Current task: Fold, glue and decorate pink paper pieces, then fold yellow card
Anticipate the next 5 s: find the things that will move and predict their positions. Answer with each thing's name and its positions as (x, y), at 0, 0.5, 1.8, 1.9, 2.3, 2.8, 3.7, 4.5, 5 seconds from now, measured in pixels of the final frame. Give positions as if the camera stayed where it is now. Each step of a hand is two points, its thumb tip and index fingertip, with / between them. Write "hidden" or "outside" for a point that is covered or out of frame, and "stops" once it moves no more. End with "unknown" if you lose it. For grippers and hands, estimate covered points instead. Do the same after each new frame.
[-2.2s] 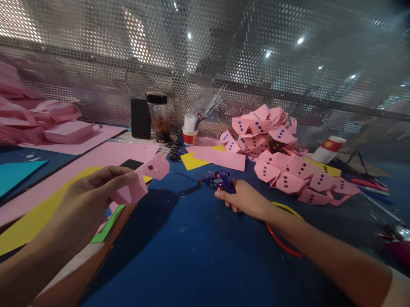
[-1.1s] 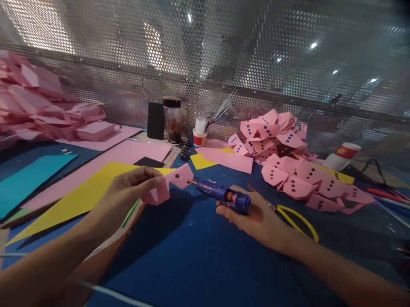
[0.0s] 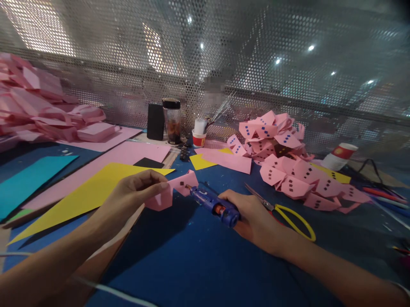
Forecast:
right hand: (229, 220)/(218, 210) (229, 221)/(218, 211) (230, 219)/(219, 211) (229, 218)/(219, 211) (229, 218)/(219, 211) (228, 218)/(220, 211) (230, 219)/(223, 213) (230, 219)/(225, 213) (231, 218)/(227, 213)

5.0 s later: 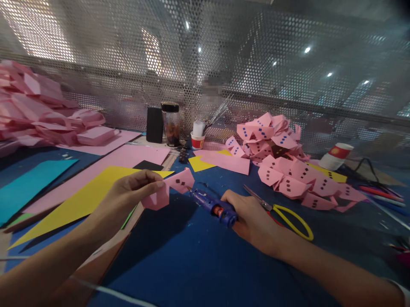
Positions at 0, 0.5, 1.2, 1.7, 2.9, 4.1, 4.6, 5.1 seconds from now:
folded pink paper piece with dark dots: (168, 186) (168, 186) (167, 185) hidden (142, 164) hidden (164, 184) (165, 186)
blue hot glue gun: (214, 207) (215, 207) (226, 187) (226, 178) (212, 178) (224, 194) (217, 214) (216, 216)
right hand: (229, 219)/(225, 213) (229, 219)/(227, 214) (219, 200)/(224, 204) (220, 191)/(222, 195) (208, 189)/(213, 193) (217, 206)/(222, 205) (230, 222)/(217, 211) (223, 219)/(218, 209)

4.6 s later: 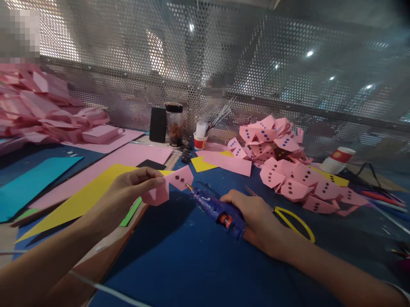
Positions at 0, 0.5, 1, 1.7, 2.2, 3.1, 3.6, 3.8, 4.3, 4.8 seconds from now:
blue hot glue gun: (220, 214) (219, 216) (218, 218) (217, 223) (218, 224) (218, 221) stops
right hand: (233, 222)/(219, 211) (225, 219)/(220, 209) (225, 217)/(223, 208) (230, 207)/(224, 208) (230, 206)/(225, 206) (230, 204)/(226, 204) stops

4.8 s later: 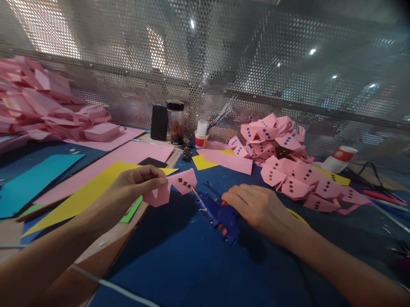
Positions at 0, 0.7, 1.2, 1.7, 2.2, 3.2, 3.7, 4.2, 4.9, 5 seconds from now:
folded pink paper piece with dark dots: (170, 184) (170, 184) (182, 192) (224, 222) (251, 231) (236, 206) (234, 200) (236, 201) stops
blue hot glue gun: (219, 216) (220, 213) (235, 172) (261, 189) (297, 202) (289, 214) (254, 236) (252, 236) stops
left hand: (171, 179)/(168, 184) (170, 179)/(166, 183) (182, 186)/(177, 191) (223, 212)/(216, 214) (229, 224)/(235, 216) (218, 206)/(215, 208) (213, 201)/(211, 204) (215, 203)/(212, 207) stops
right hand: (231, 201)/(226, 200) (232, 203)/(225, 200) (229, 187)/(227, 184) (252, 208)/(248, 205) (276, 215)/(272, 210) (276, 225)/(277, 221) (264, 253)/(261, 246) (269, 254)/(262, 247) (265, 250)/(261, 247) (265, 250)/(261, 247)

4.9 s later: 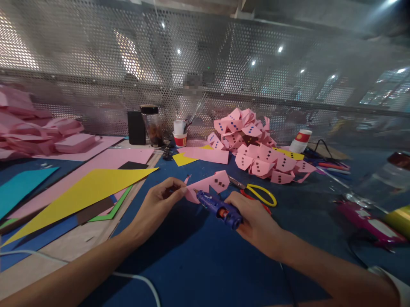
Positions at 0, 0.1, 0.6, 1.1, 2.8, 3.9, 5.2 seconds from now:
folded pink paper piece with dark dots: (206, 185) (206, 185) (206, 185) (206, 185) (190, 171) (126, 151) (133, 155)
blue hot glue gun: (220, 209) (220, 209) (219, 210) (219, 210) (227, 189) (173, 173) (170, 172)
left hand: (187, 188)/(188, 193) (188, 188)/(188, 193) (188, 188)/(189, 194) (189, 188)/(189, 194) (174, 175)/(173, 181) (109, 158)/(110, 161) (116, 163)/(118, 166)
right hand: (232, 217)/(227, 215) (232, 217)/(227, 215) (232, 217)/(228, 215) (235, 218)/(230, 215) (220, 205)/(224, 210) (168, 186)/(176, 189) (166, 184)/(174, 190)

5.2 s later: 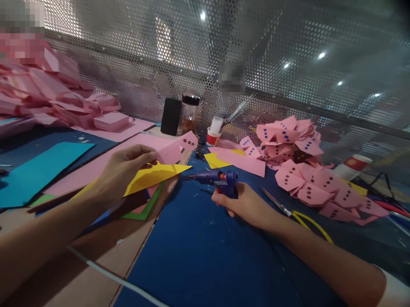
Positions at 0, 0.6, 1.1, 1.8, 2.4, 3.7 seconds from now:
folded pink paper piece with dark dots: (177, 149) (197, 162) (198, 163) (200, 166) (200, 165) (193, 157)
blue hot glue gun: (217, 179) (220, 187) (218, 191) (217, 191) (217, 192) (236, 186)
left hand: (160, 155)/(159, 159) (179, 172)/(178, 176) (182, 173)/(179, 178) (182, 174)/(179, 179) (182, 173)/(179, 180) (175, 166)/(174, 171)
right hand: (213, 195)/(216, 201) (215, 204)/(218, 207) (214, 205)/(221, 206) (214, 204)/(222, 207) (216, 206)/(222, 207) (231, 201)/(234, 199)

